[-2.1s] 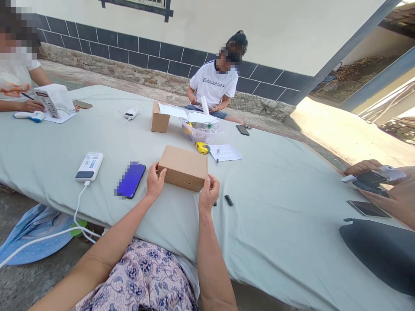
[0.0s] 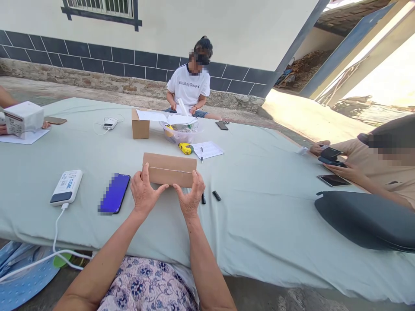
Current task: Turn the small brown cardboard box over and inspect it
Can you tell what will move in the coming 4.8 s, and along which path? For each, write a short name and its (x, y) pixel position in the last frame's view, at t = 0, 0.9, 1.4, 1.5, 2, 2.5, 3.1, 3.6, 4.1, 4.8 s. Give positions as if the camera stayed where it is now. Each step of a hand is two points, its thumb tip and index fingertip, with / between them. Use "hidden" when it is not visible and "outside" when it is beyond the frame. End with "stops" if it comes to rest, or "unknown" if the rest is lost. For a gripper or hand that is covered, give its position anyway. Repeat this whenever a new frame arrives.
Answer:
left hand: (166, 184)/(145, 164) (144, 175)/(139, 167) (161, 195)/(159, 186) (163, 196)/(161, 188) (156, 188)/(156, 195) (160, 161)/(156, 152) (161, 161)/(156, 153) (158, 161)/(156, 153) (150, 153)/(148, 151) (161, 163)/(157, 153)
right hand: (175, 183)/(192, 171) (187, 185)/(193, 171) (191, 185)/(187, 175) (189, 182)/(185, 173) (179, 170)/(170, 166) (171, 169)/(166, 163) (171, 161)/(176, 152) (180, 164)/(178, 156) (166, 174)/(160, 164) (185, 168)/(193, 156)

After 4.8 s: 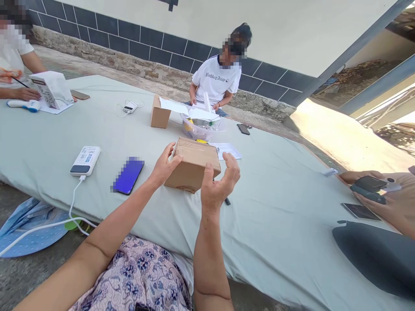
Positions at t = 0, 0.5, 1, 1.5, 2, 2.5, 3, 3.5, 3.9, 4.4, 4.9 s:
left hand: (181, 155)/(176, 144) (187, 158)/(182, 144) (193, 161)/(183, 144) (189, 154)/(184, 140) (189, 149)/(186, 141) (173, 176)/(172, 161) (168, 176)/(170, 167) (166, 177)/(166, 165) (167, 177)/(167, 166) (168, 176)/(168, 167) (169, 176)/(169, 170)
right hand: (208, 165)/(219, 154) (207, 165)/(221, 155) (222, 172)/(221, 166) (208, 174)/(214, 165) (190, 181)/(201, 170) (190, 180)/(200, 170) (192, 186)/(196, 175) (211, 177)/(217, 171) (203, 169)/(221, 152) (214, 155)/(216, 153) (214, 174)/(215, 167)

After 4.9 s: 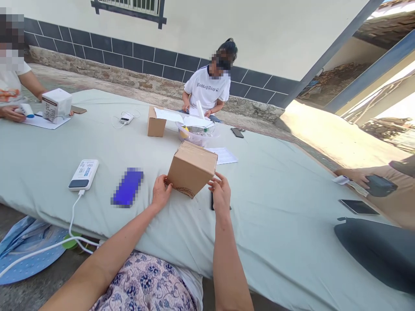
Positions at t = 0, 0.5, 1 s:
left hand: (169, 185)/(169, 179) (166, 187)/(168, 178) (147, 187)/(148, 185)
right hand: (213, 181)/(213, 173) (200, 196)/(200, 186) (200, 197)/(200, 185)

